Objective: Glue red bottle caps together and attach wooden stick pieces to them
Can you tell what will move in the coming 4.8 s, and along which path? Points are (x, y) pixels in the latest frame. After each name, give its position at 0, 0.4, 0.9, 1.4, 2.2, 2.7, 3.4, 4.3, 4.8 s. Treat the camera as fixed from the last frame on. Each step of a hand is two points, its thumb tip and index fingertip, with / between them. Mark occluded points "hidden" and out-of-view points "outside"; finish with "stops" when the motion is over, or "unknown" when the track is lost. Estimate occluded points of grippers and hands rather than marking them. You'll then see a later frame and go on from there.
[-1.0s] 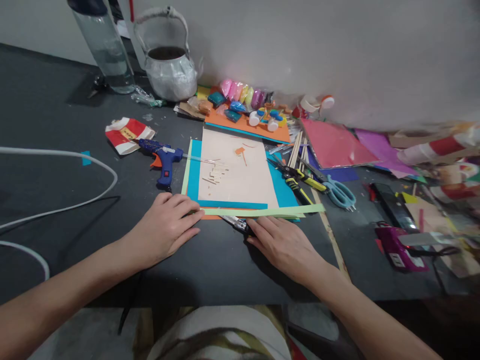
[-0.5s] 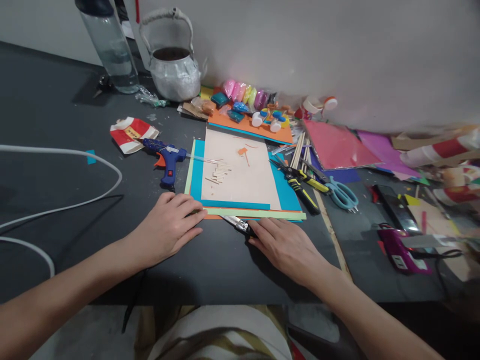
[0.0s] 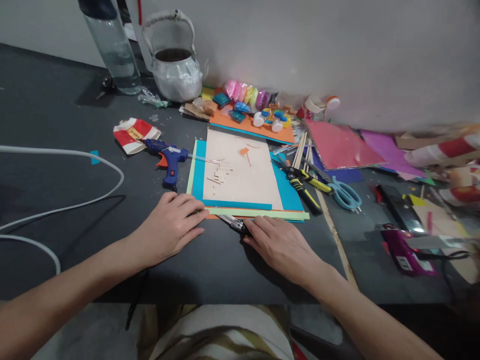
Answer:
yellow and black utility knife: (241, 228) (241, 227) (235, 227) (232, 228) (227, 227) (221, 227) (221, 226) (226, 252) (287, 251)
light green paper strip: (257, 213) (252, 213) (250, 213) (249, 213) (246, 212) (247, 213) (247, 213) (247, 213) (272, 216)
left hand: (203, 226)/(208, 216) (194, 222)/(197, 214) (190, 222)/(194, 215) (189, 222)/(194, 214) (183, 223)/(191, 213) (185, 222)/(193, 209) (218, 206)/(213, 199) (220, 194)/(214, 197) (230, 224)/(225, 221)
right hand: (246, 237)/(246, 228) (245, 237)/(246, 227) (240, 236)/(243, 229) (238, 238)/(238, 229) (231, 237)/(231, 228) (226, 236)/(227, 227) (225, 235)/(226, 227) (228, 263)/(226, 249) (291, 256)/(278, 242)

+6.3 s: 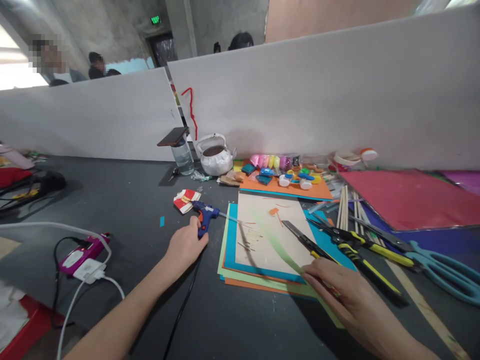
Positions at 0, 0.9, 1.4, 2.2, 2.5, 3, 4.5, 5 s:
light green paper strip: (291, 263) (301, 263) (298, 263) stops
blue hot glue gun: (205, 214) (202, 202) stops
left hand: (204, 232)/(201, 229) (249, 235)/(248, 235) (253, 232)/(252, 236) (254, 244)/(256, 245) (252, 235)/(258, 230) (258, 237)/(253, 246) (299, 185)/(295, 178) (269, 175)/(265, 172)
right hand: (306, 275)/(301, 282) (308, 264)/(307, 272) (309, 264)/(307, 267) (308, 267)/(307, 274) (304, 270)/(304, 276) (335, 267)/(334, 274) (344, 262)/(332, 259) (346, 265)/(333, 261)

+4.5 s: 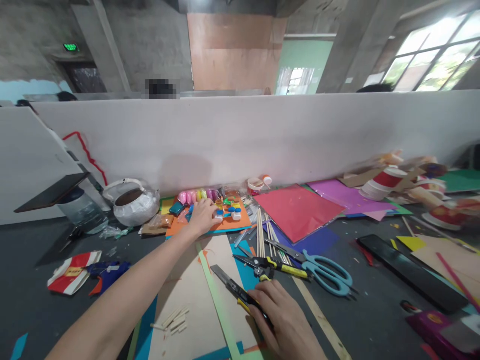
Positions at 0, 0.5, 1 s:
left hand: (221, 217)/(218, 209) (193, 213)/(190, 209) (172, 226)/(166, 234)

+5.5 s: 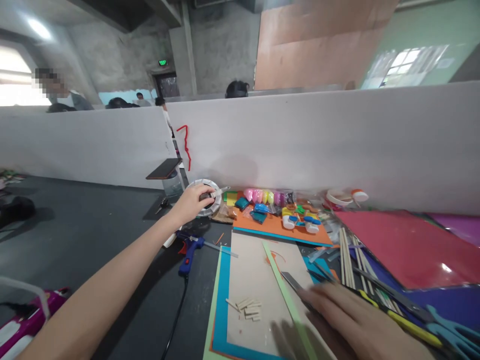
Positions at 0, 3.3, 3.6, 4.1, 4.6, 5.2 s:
silver kettle: (205, 198) (201, 196) (197, 197) (197, 194) (205, 190) (215, 209)
red bottle cap: hidden hidden (201, 200) (218, 264) (207, 273) (207, 273)
red bottle cap: hidden hidden hidden (219, 285) (210, 296) (210, 296)
left hand: (214, 197)/(217, 194) (210, 196)/(208, 190) (203, 201)/(201, 194) (216, 275)/(218, 277) (190, 264)/(204, 262) (198, 228)/(187, 210)
right hand: (312, 316)/(295, 293) (211, 184)/(209, 183) (206, 184)/(209, 183) (207, 193)/(208, 192) (217, 191)/(219, 189) (244, 255)/(237, 260)

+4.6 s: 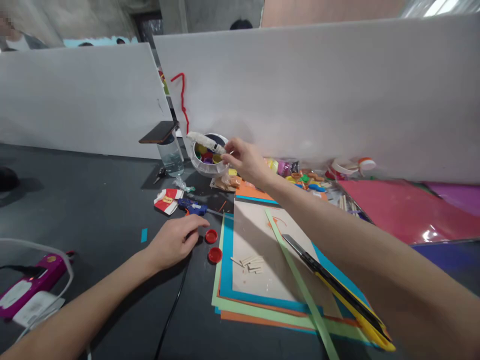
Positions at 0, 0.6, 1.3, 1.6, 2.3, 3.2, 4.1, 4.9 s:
silver kettle: (209, 155) (224, 173) (234, 181) (234, 185) (234, 188) (236, 185) (230, 187) (230, 184)
left hand: (197, 230)/(210, 227) (204, 194)/(191, 176) (222, 193)/(226, 189) (223, 195)/(221, 196) (236, 201)/(232, 193) (229, 189)/(232, 187) (232, 241)/(229, 241) unknown
right hand: (223, 156)/(224, 154) (259, 218)/(252, 223) (258, 236)/(246, 245) (253, 226)/(246, 233) (241, 205)/(240, 210) (251, 191)/(253, 192) (247, 187)/(250, 189) (240, 188)/(241, 188)

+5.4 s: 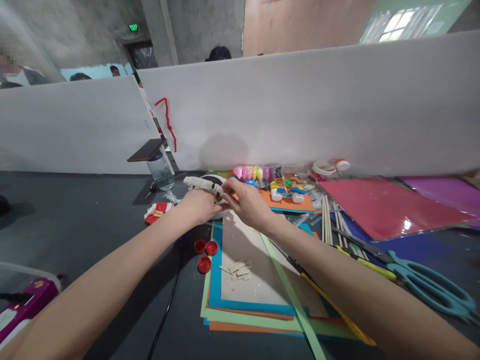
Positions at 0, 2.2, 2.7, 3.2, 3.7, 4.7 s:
silver kettle: (212, 191) (192, 190) (193, 180) (190, 172) stops
red bottle cap: (211, 248) (211, 248) (211, 248) (211, 248) (210, 247) (236, 292)
red bottle cap: hidden hidden (185, 176) (182, 203) (198, 245) (234, 284)
right hand: (223, 193)/(224, 195) (197, 188)/(197, 188) (201, 164)/(202, 164) (194, 157)/(196, 152) (211, 250)/(211, 243) (241, 306)/(239, 272)

